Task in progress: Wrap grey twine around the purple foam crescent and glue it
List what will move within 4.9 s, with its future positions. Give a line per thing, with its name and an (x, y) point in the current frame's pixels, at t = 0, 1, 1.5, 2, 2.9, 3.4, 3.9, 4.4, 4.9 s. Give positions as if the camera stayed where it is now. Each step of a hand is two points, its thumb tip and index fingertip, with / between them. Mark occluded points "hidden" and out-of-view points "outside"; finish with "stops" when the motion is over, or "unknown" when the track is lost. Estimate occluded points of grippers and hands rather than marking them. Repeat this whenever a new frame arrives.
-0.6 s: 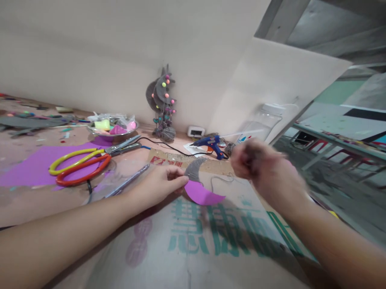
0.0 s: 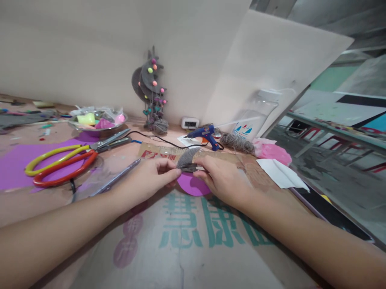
purple foam crescent partly wrapped in grey twine: (190, 177) (191, 178) (191, 179) (190, 178) (192, 187) (193, 190) (188, 177) stops
small thread snips: (191, 168) (193, 168) (194, 167) (206, 173) (208, 172) (210, 168) (194, 167) (192, 169) (192, 169)
left hand: (181, 171)/(177, 179) (183, 174)/(180, 181) (183, 173)/(179, 181) (182, 173)/(180, 179) (186, 179)/(181, 186) (187, 184)/(183, 188) (182, 171)/(178, 179) (182, 173)/(176, 179) (182, 175)/(174, 180)
right hand: (194, 173)/(194, 164) (194, 173)/(193, 167) (196, 169)/(195, 165) (194, 176)/(191, 173) (191, 173)/(194, 178) (191, 174)/(198, 178) (200, 169)/(195, 161) (198, 171)/(195, 165) (198, 172)/(194, 166)

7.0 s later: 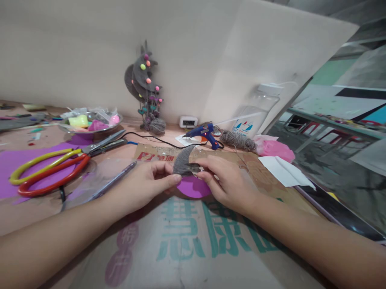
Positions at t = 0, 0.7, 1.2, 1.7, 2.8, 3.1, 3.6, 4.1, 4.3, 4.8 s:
purple foam crescent partly wrapped in grey twine: (188, 178) (190, 183) (187, 184) (186, 186) (191, 188) (191, 187) (189, 186) (189, 184) stops
small thread snips: (195, 169) (204, 175) (205, 176) (205, 178) (208, 172) (207, 171) (206, 173) (202, 164) (192, 172) (192, 175)
left hand: (182, 178)/(174, 185) (184, 181)/(182, 183) (177, 167)/(179, 170) (178, 171)/(175, 186) (183, 185)/(183, 188) (185, 183)/(181, 188) (185, 180)/(177, 188) (184, 179)/(174, 186) stops
right hand: (199, 173)/(193, 166) (193, 179)/(190, 181) (194, 179)/(191, 181) (191, 181)/(190, 184) (191, 178)/(197, 184) (190, 178)/(199, 184) (190, 174)/(197, 182) (198, 169)/(194, 169) (198, 174)/(193, 166) (194, 179)/(192, 170)

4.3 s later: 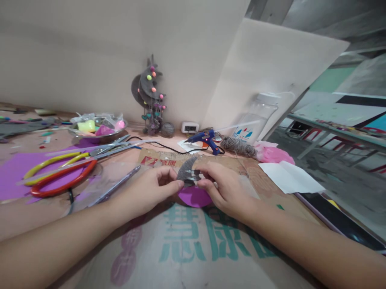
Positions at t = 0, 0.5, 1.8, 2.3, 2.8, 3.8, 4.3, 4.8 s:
purple foam crescent partly wrapped in grey twine: (190, 187) (189, 187) (192, 190) (195, 201) (191, 193) (189, 190) (189, 186) (188, 186)
small thread snips: (194, 177) (193, 180) (210, 171) (209, 166) (204, 158) (192, 179) (203, 169) (202, 185)
left hand: (184, 183)/(177, 188) (184, 184)/(176, 189) (187, 186)/(179, 189) (187, 191)/(185, 193) (185, 186)/(180, 190) (183, 185)/(177, 188) (182, 179)/(179, 183) (185, 181)/(180, 188)
right hand: (200, 179)/(195, 171) (196, 184)/(193, 175) (199, 172)/(198, 173) (196, 174)/(210, 184) (204, 161)/(203, 170) (193, 183)/(195, 177) (198, 174)/(196, 171) (196, 186)/(191, 185)

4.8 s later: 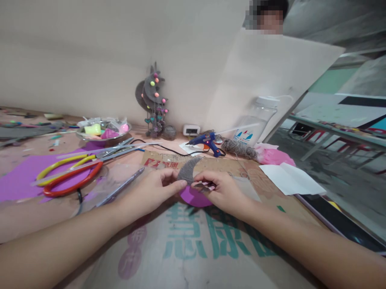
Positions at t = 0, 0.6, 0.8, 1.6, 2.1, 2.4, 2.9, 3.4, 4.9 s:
purple foam crescent partly wrapped in grey twine: (189, 187) (190, 190) (189, 187) (188, 185) (188, 185) (191, 192) (193, 197) (190, 195) (184, 186)
small thread snips: (203, 186) (204, 186) (207, 180) (206, 186) (205, 185) (208, 182) (210, 175) (208, 179) (195, 180)
left hand: (187, 182)/(182, 189) (188, 185)/(184, 193) (187, 182)/(186, 190) (187, 179)/(183, 190) (187, 178)/(182, 188) (187, 185)/(180, 194) (189, 187)/(183, 196) (189, 188)/(185, 195) (186, 180)/(194, 173)
right hand: (198, 187)/(193, 186) (193, 189)/(192, 190) (196, 180)/(195, 183) (196, 186)/(191, 183) (195, 187)/(192, 190) (194, 182)/(198, 189) (196, 181)/(205, 188) (191, 186)/(195, 188) (200, 184)/(194, 177)

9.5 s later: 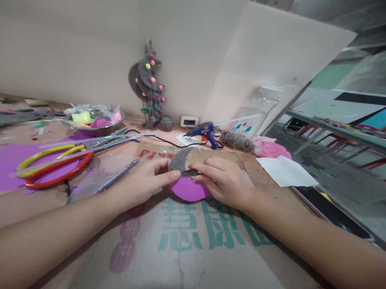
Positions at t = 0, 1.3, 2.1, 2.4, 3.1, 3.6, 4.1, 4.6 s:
purple foam crescent partly wrapped in grey twine: (182, 178) (183, 180) (186, 180) (202, 186) (185, 158) (184, 214) (186, 179) (183, 150)
small thread snips: (192, 173) (194, 170) (202, 163) (199, 162) (191, 160) (187, 159) (167, 154) (167, 154)
left hand: (184, 174)/(191, 169) (184, 173)/(192, 169) (183, 171)/(185, 173) (182, 179)/(193, 177) (166, 155)/(170, 156) (164, 205)/(170, 197) (168, 168)/(163, 173) (173, 143)/(168, 155)
right hand: (196, 177)/(191, 167) (199, 174)/(194, 167) (205, 157)/(198, 141) (201, 153)/(192, 162) (196, 139)/(192, 149) (197, 165)/(193, 161) (169, 129)/(168, 138) (184, 163)/(184, 171)

